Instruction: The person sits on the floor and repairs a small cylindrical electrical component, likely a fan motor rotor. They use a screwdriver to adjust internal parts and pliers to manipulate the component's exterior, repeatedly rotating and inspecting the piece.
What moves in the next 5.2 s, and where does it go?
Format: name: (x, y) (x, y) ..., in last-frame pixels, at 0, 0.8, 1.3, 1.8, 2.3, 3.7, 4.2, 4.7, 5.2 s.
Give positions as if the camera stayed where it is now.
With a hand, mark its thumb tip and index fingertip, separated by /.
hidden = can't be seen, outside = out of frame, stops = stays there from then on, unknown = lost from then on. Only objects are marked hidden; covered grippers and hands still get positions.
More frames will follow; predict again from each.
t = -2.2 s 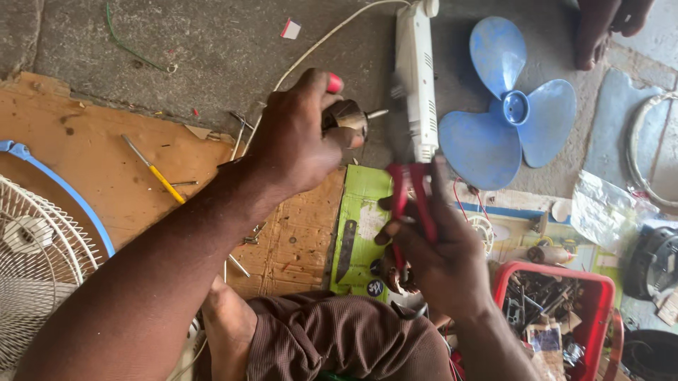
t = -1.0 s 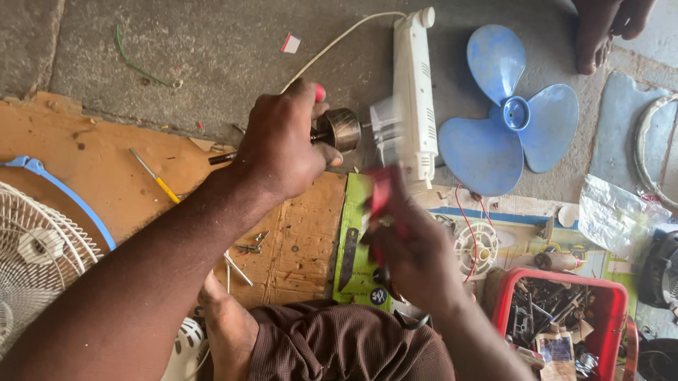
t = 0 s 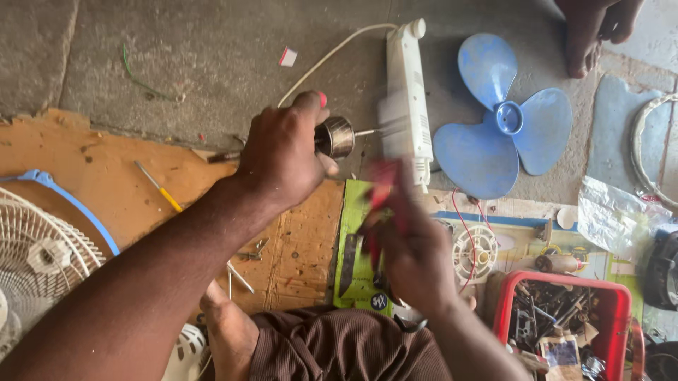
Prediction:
metal motor rotor with shaft: (334, 138) (328, 134) (332, 132) (330, 131) (321, 130) (310, 127) (327, 130) (321, 134) (307, 174)
red-handled pliers: (391, 169) (414, 152) (382, 167) (430, 133) (368, 173) (366, 183) (390, 180) (336, 219) (330, 223)
left hand: (325, 157)/(315, 109) (335, 153)/(310, 102) (336, 155)/(310, 99) (338, 151)/(311, 97) (331, 156)/(300, 108) (316, 127)/(295, 132) (327, 128)/(308, 131) (316, 138)/(294, 122) (303, 183)/(291, 159)
right hand: (388, 218)/(422, 153) (398, 208)/(424, 142) (399, 214)/(430, 145) (397, 203)/(419, 134) (390, 204)/(409, 137) (372, 221)/(381, 153) (372, 238)/(403, 186) (320, 232)/(332, 218) (329, 258)/(355, 250)

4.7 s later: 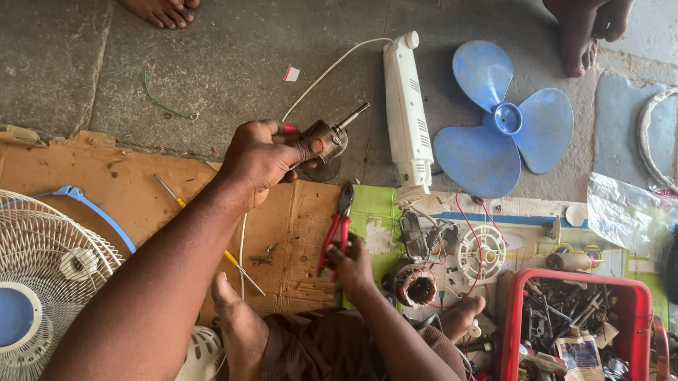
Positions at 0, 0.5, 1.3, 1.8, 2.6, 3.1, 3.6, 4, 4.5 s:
metal motor rotor with shaft: (322, 142) (309, 178) (319, 263) (327, 269) (327, 273) stops
flat dark metal blade: (354, 263) (354, 260) (348, 280) (342, 281) (341, 284) (340, 287) stops
left hand: (317, 145)/(298, 132) (306, 186)/(295, 166) (321, 259)/(311, 255) (327, 271)/(319, 263) (331, 278)/(318, 263) stops
right hand: (327, 236)/(339, 224) (338, 263)/(363, 255) (345, 302)/(351, 276) (342, 299)/(348, 279) (345, 301)/(349, 286) (343, 301)/(349, 287) (342, 300)/(346, 288) (343, 304)/(348, 291) (339, 297)/(342, 284)

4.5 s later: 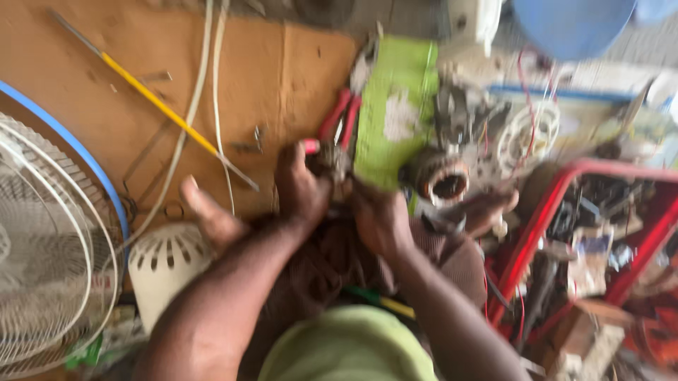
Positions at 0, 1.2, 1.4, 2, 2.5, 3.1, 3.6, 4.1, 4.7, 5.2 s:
flat dark metal blade: (347, 176) (344, 180) (343, 178) (345, 164) (347, 159) (344, 163) (346, 171) (344, 172) (346, 160) (344, 163)
left hand: (335, 162)/(316, 143) (339, 154)/(319, 139) (333, 155)/(318, 138) (340, 149)/(320, 135) (338, 149)/(320, 133) (331, 163)/(317, 142) (332, 158)/(320, 140) (330, 153)/(325, 135) (326, 151)/(321, 132) (338, 147)/(324, 134)
right hand: (347, 186)/(350, 169) (352, 188)/(347, 176) (353, 191)/(355, 179) (350, 184)/(348, 173) (347, 166)/(342, 168) (345, 188)/(349, 174) (348, 189)/(349, 176) (349, 181)/(346, 171) (345, 178)/(338, 177) (346, 174)/(341, 174)

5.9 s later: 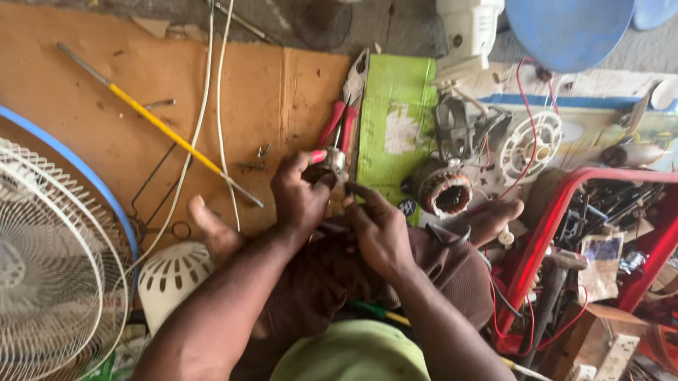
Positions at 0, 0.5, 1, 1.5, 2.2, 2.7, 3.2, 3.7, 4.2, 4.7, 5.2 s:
flat dark metal blade: (343, 180) (332, 188) (353, 195) (349, 185) (346, 179) (346, 191) (346, 179) (347, 191) (351, 190) (351, 194) (349, 198)
left hand: (338, 169)/(324, 152) (328, 172)/(320, 153) (330, 175)/(313, 154) (333, 173)/(317, 149) (329, 168)/(318, 145) (329, 182)/(318, 154) (321, 175)/(314, 151) (323, 178)/(315, 154) (330, 182)/(321, 156) stops
right hand: (348, 201)/(349, 188) (338, 204)/(333, 171) (343, 201)/(344, 174) (340, 192)/(344, 164) (334, 181)/(342, 155) (337, 203)/(344, 172) (336, 187)/(346, 159) (339, 201)/(341, 170) (337, 199)/(342, 169) (343, 192)/(346, 168) (342, 199)/(344, 176)

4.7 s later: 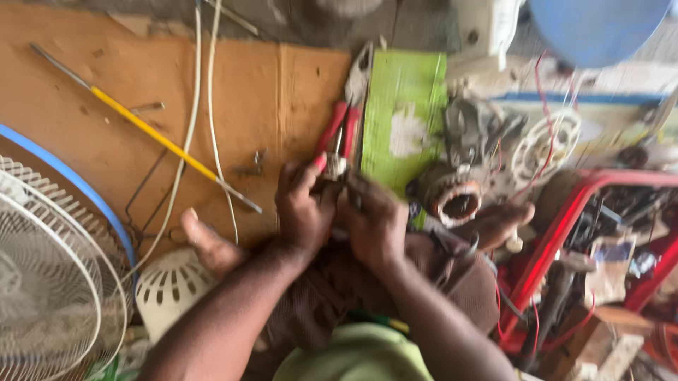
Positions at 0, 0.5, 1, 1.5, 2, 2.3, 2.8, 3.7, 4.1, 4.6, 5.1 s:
flat dark metal blade: (354, 195) (352, 198) (348, 199) (354, 197) (356, 193) (356, 187) (359, 186) (355, 191) (357, 188) (346, 173) (370, 141)
left hand: (337, 179)/(323, 155) (335, 181)/(325, 155) (336, 180)/(326, 154) (334, 176)/(325, 152) (344, 180)/(326, 155) (344, 180)/(326, 153) (344, 179)/(326, 153) (341, 188)/(323, 155) (342, 183)/(325, 151) (346, 172)/(335, 150) (352, 184)/(332, 156)
right hand: (345, 193)/(349, 167) (344, 200)/(347, 175) (337, 190)/(340, 167) (341, 198)/(342, 167) (346, 203)/(346, 170) (350, 198)/(353, 166) (354, 199)/(356, 168) (348, 203)/(344, 174) (350, 201)/(346, 170) (340, 172)/(338, 144) (347, 162)/(364, 154)

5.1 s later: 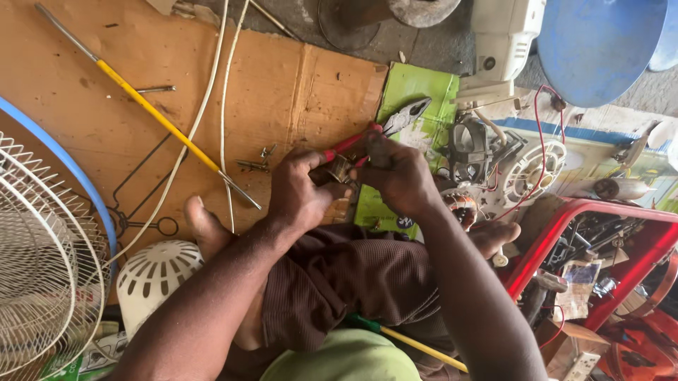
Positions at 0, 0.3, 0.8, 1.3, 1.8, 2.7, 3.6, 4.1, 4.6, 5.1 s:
metal motor rotor with shaft: (339, 169) (340, 170) (339, 172) (334, 176) (321, 177) (325, 185) (325, 140) (325, 156) (339, 165) (341, 168)
flat dark metal blade: (373, 148) (367, 149) (410, 156) (353, 199) (352, 195) (416, 156) (359, 136) (353, 171) (359, 176) (357, 181)
left hand: (350, 189)/(332, 159) (349, 193)/(332, 159) (348, 193)/(330, 158) (342, 192)/(327, 163) (333, 191)/(315, 154) (328, 213)/(320, 161) (329, 124)/(314, 119) (329, 144)/(323, 139) (342, 159)/(333, 134) (344, 173)/(333, 149)
right hand: (349, 167)/(366, 160) (346, 163)/(350, 156) (387, 143)/(383, 144) (362, 208)/(359, 187) (357, 194)/(348, 182) (389, 131)/(420, 131) (357, 147)/(357, 119) (349, 176)/(354, 155) (356, 193)/(358, 169) (355, 202)/(356, 182)

